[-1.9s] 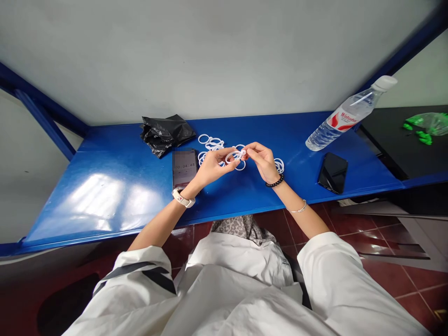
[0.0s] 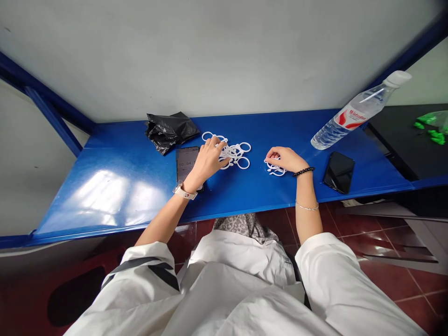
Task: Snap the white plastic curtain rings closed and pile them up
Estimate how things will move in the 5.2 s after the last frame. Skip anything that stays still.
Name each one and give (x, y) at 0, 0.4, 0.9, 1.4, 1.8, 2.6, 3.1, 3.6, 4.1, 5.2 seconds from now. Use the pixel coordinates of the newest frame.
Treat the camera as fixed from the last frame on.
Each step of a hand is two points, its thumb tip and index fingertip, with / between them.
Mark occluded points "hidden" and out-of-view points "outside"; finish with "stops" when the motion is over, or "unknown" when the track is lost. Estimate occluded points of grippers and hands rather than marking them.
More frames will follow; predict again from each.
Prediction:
white plastic curtain ring: hidden hidden hidden (271, 153) (256, 161) (255, 162) (253, 162) (253, 158) (253, 153) (277, 166)
white plastic curtain ring: (273, 166) (272, 164) (269, 161) (268, 163) hidden (249, 170) (247, 172) (245, 176) (229, 167) hidden
white plastic curtain ring: hidden hidden hidden (271, 166) (259, 169) (251, 177) (250, 178) (251, 186) stops
white plastic curtain ring: hidden hidden hidden (278, 165) (261, 169) (253, 175) (252, 178) (256, 184) stops
left hand: (227, 157)/(227, 146) (226, 156)/(230, 146) (224, 157)/(231, 148) (237, 155)/(238, 149) (253, 170)/(254, 164) (255, 173)/(253, 165) (255, 170)/(252, 171) (257, 175)/(255, 172) (252, 165)/(251, 164) (237, 156)/(238, 143)
right hand: (265, 160)/(267, 161) (263, 157)/(263, 159) (263, 154)/(260, 153) (269, 141)/(264, 143) (254, 150)/(250, 151) (252, 150)/(248, 151) (249, 150)/(248, 151) (251, 147)/(252, 147) (257, 144)/(256, 141) (231, 145)/(229, 142)

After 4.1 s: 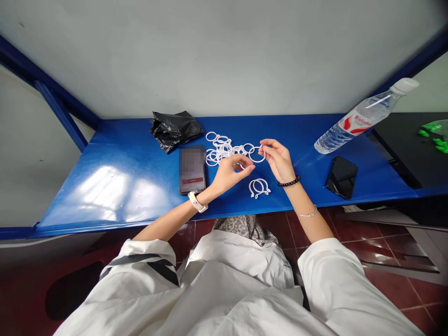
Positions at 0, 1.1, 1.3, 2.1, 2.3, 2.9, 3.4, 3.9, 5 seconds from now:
white plastic curtain ring: (257, 154) (281, 168) stops
white plastic curtain ring: (242, 167) (237, 148) (237, 147) (241, 151) (241, 151) (249, 153) (252, 153) (256, 153) (273, 140)
white plastic curtain ring: (256, 188) (256, 188) (256, 188) (256, 188) (256, 188) (256, 188) (251, 184) (256, 162) (207, 147)
white plastic curtain ring: (262, 187) (262, 187) (262, 187) (262, 187) (262, 187) (262, 187) (262, 187) (260, 163) (268, 145)
left hand: (256, 166)/(254, 165) (241, 157)/(242, 143) (241, 155)/(242, 139) (246, 155)/(246, 145) (245, 155)/(245, 147) (230, 150)/(230, 138) (232, 151)/(229, 141) (246, 154)/(250, 150) (228, 133)/(223, 141)
right hand: (261, 146)/(260, 143) (236, 146)/(233, 142) (242, 142)/(241, 142) (244, 147)/(246, 148) (243, 146)/(246, 149) (243, 159)/(246, 158) (249, 178)/(253, 178) (251, 154)/(255, 153) (268, 136)/(259, 140)

